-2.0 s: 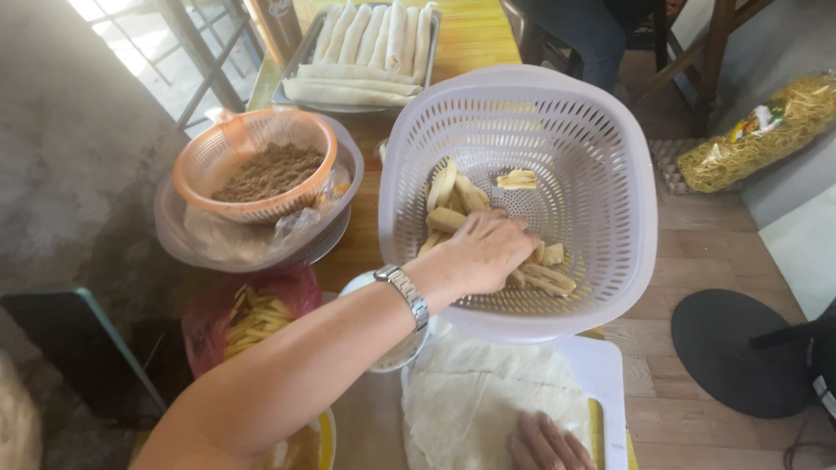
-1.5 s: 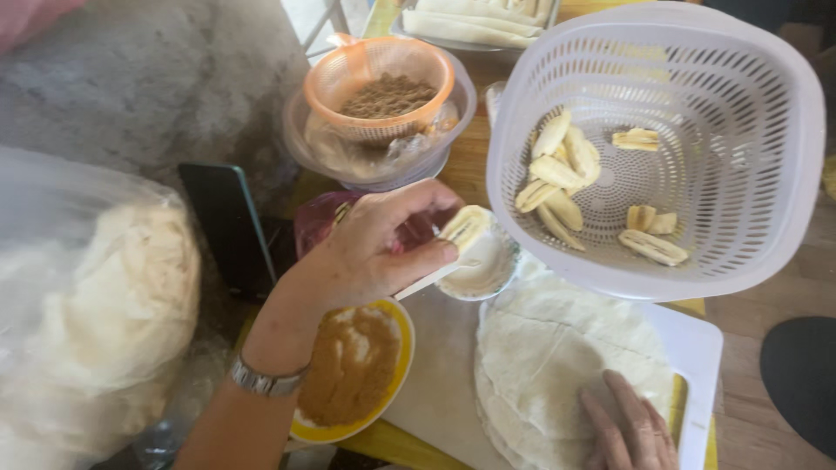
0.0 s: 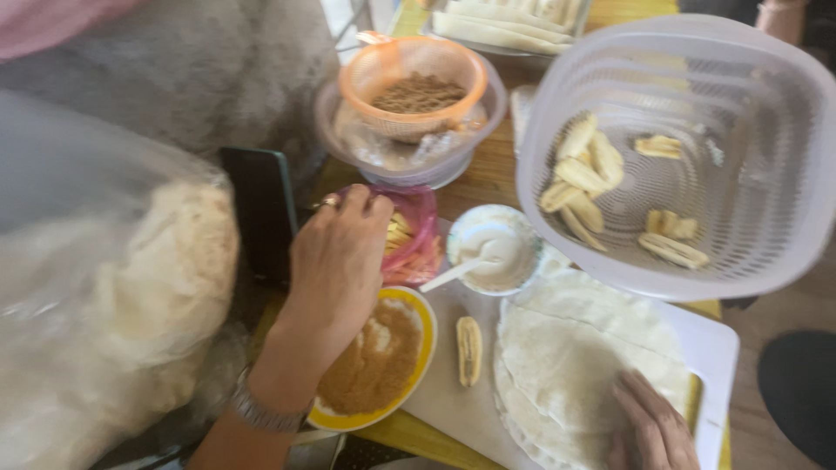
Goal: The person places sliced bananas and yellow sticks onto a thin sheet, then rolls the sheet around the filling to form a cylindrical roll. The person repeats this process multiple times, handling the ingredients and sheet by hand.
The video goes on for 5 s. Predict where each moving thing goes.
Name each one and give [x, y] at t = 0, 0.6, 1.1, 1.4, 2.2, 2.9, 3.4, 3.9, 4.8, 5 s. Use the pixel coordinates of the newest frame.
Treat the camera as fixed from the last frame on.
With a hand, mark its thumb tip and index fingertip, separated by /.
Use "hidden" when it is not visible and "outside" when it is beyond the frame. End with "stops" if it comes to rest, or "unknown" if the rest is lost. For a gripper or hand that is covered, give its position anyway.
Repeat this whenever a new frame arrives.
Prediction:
yellow stick: hidden [646, 406] [629, 403] [608, 384] stops
yellow stick: hidden hidden hidden hidden hidden [554, 369] [547, 365] [536, 352] stops
left hand: [372, 240]/[382, 221] [654, 401]/[673, 395] [623, 398]/[652, 386] [496, 326]/[521, 309] [365, 251]/[373, 236] [532, 361]/[544, 352] [526, 356]/[535, 344] [502, 353]/[518, 332] [397, 239]/[400, 225] [418, 255]/[410, 229]
right hand: [623, 427]/[623, 388] [681, 450]/[721, 382] [661, 419]/[680, 381] [633, 401]/[645, 376] [606, 389]/[618, 361] [595, 393]/[594, 362] [566, 373]/[566, 343] [546, 362]/[545, 333] [618, 360]/[619, 343] [618, 359]/[618, 343]

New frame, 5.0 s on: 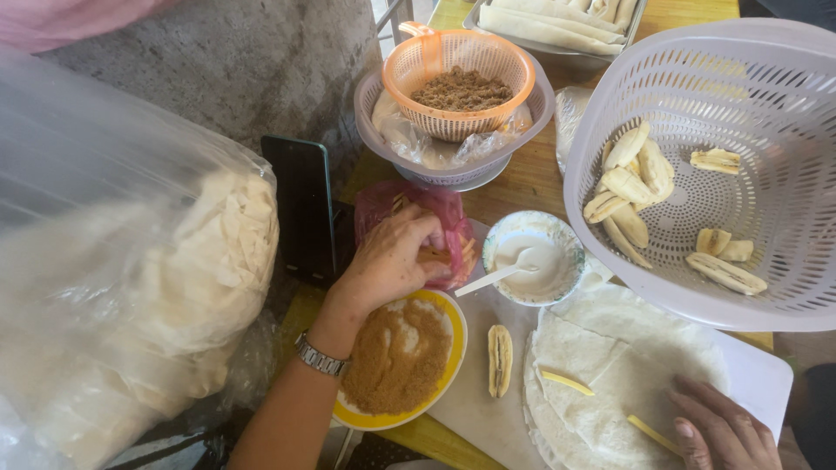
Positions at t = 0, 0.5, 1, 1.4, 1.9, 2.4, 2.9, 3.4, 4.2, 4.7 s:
left hand: [443, 274]/[436, 242] [393, 235]/[411, 205] [391, 216]/[392, 192] [397, 223]/[394, 206] [409, 216]/[417, 205] [396, 220]/[392, 190] [394, 232]/[401, 218] [395, 237]/[403, 221] [416, 219]/[419, 212] [409, 246]/[410, 224]
right hand: [680, 421]/[680, 399] [676, 416]/[678, 398] [687, 423]/[686, 400] [698, 430]/[691, 407] [697, 425]/[687, 407] [697, 429]/[687, 408] [693, 425]/[683, 404] [695, 421]/[684, 403] stops

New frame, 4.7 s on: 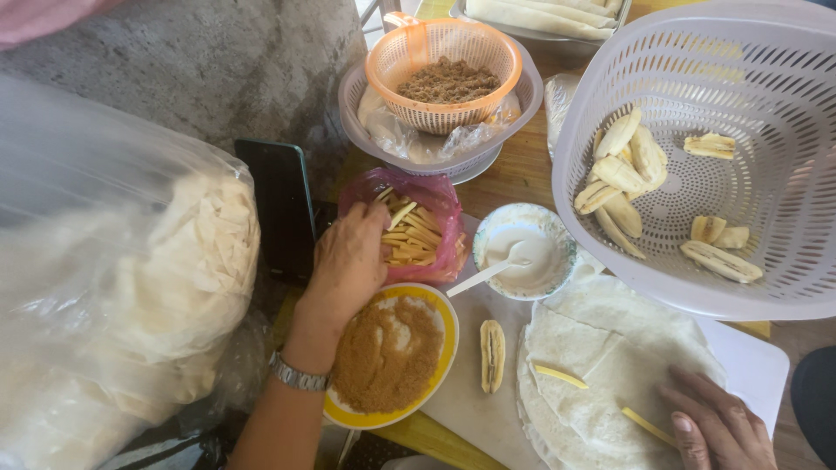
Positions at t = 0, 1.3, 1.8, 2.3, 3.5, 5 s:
split banana slice: [491, 355] [491, 355] [491, 355] hidden [395, 355] [569, 379]
yellow stick: hidden [544, 339] [570, 367] [593, 393] [601, 406] [601, 406]
left hand: [383, 246]/[383, 224] [530, 340]/[530, 333] [591, 415]/[614, 395] [517, 363]/[531, 348] [387, 379]/[383, 353] [549, 380]/[576, 370]
right hand: [679, 415]/[669, 391] [664, 419]/[670, 392] [650, 428]/[656, 397] [609, 409]/[616, 387] [601, 432]/[611, 398] [603, 402]/[602, 379]

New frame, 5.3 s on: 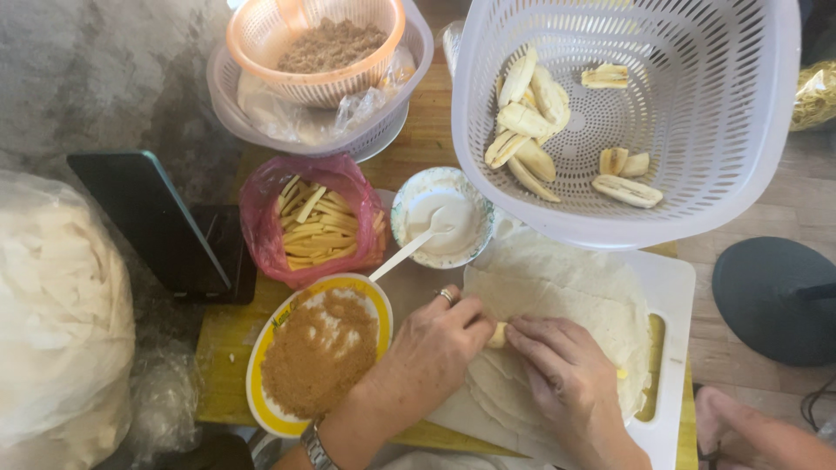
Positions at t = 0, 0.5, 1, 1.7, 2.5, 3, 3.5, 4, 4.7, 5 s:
long banana slice: [524, 120] [524, 120] [456, 207] [335, 362] [326, 362] [363, 362] [591, 383] [578, 369] [576, 363] [572, 359]
left hand: [464, 342]/[486, 328] [493, 326]/[530, 303] [544, 157]/[549, 151] [311, 388]/[314, 362] [314, 393]/[305, 364] [361, 393]/[359, 363] [584, 397]/[595, 377] [561, 376]/[572, 360] [545, 367]/[567, 349] [581, 303]/[612, 292]
right hand: [528, 357]/[515, 330] [537, 368]/[532, 343] [542, 378]/[542, 351] [555, 377]/[552, 344] [589, 403]/[579, 370] [593, 422]/[590, 373] [610, 409]/[619, 375] [608, 389]/[608, 372] [604, 386]/[600, 363] [608, 381]/[609, 363]

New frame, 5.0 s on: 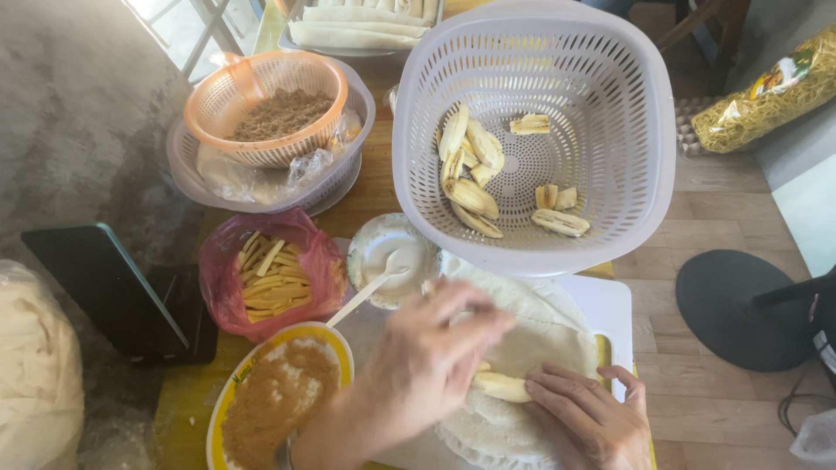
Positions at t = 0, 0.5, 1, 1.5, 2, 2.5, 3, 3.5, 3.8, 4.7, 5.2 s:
short ridged banana piece: [529, 124] [529, 124] [529, 124] [576, 125] [523, 372] [514, 379] [512, 389] [512, 400] [508, 390] [511, 383] [511, 383]
left hand: [483, 333]/[505, 320] [487, 161]/[487, 157] [517, 129]/[536, 103] [562, 144]/[579, 131] [518, 375]/[524, 355] [502, 397]/[513, 366] [495, 406]/[509, 368] [489, 426]/[502, 394] [488, 411]/[498, 388] [489, 196]/[518, 188] [511, 184]/[512, 175]
right hand: [536, 405]/[532, 387] [534, 394]/[534, 375] [539, 389]/[538, 371] [535, 407]/[537, 381] [534, 418]/[557, 370] [530, 410]/[539, 376] [526, 411]/[529, 385] [525, 428]/[529, 404] [525, 414]/[529, 386] [527, 423]/[548, 376] [592, 431]/[611, 369]

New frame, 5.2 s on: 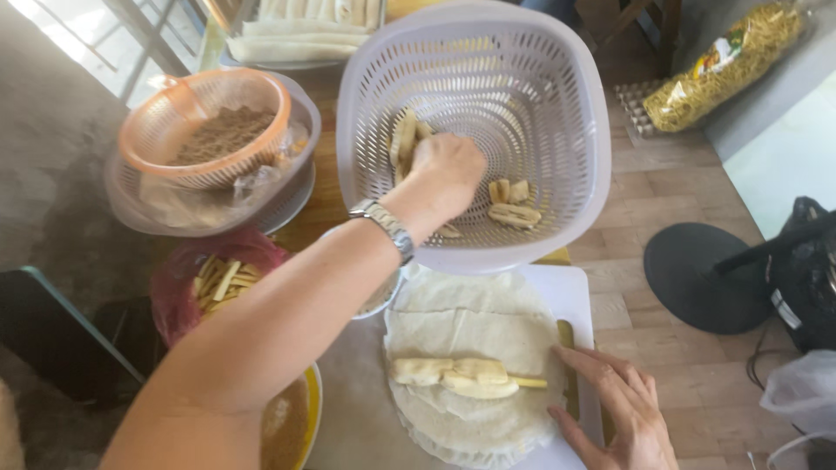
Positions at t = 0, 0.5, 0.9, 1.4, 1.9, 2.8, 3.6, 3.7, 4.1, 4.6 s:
small banana piece: hidden hidden [465, 175] [559, 378] [535, 393] [522, 390] [521, 408] [520, 409] [513, 414] [509, 418]
thin round wrapper sheet: [473, 366] [473, 366] [473, 366] [473, 366] [473, 366] [473, 366] [473, 366] [464, 384] [466, 388] [460, 391]
left hand: [458, 183]/[458, 174] [447, 181]/[451, 155] [458, 175]/[464, 164] [526, 403]/[548, 371] [517, 414]/[525, 380] [507, 409]/[516, 397] [495, 427]/[500, 420] [493, 431]/[500, 423] [494, 435]/[498, 426] [483, 437]/[487, 427]
right hand: [554, 414]/[565, 352] [541, 430]/[554, 367] [540, 429]/[551, 368] [566, 420]/[575, 372] [549, 420]/[553, 395] [531, 409]/[535, 399] [515, 465]/[524, 428] outside/[519, 444] [531, 469]/[521, 449] [526, 460]/[514, 440]

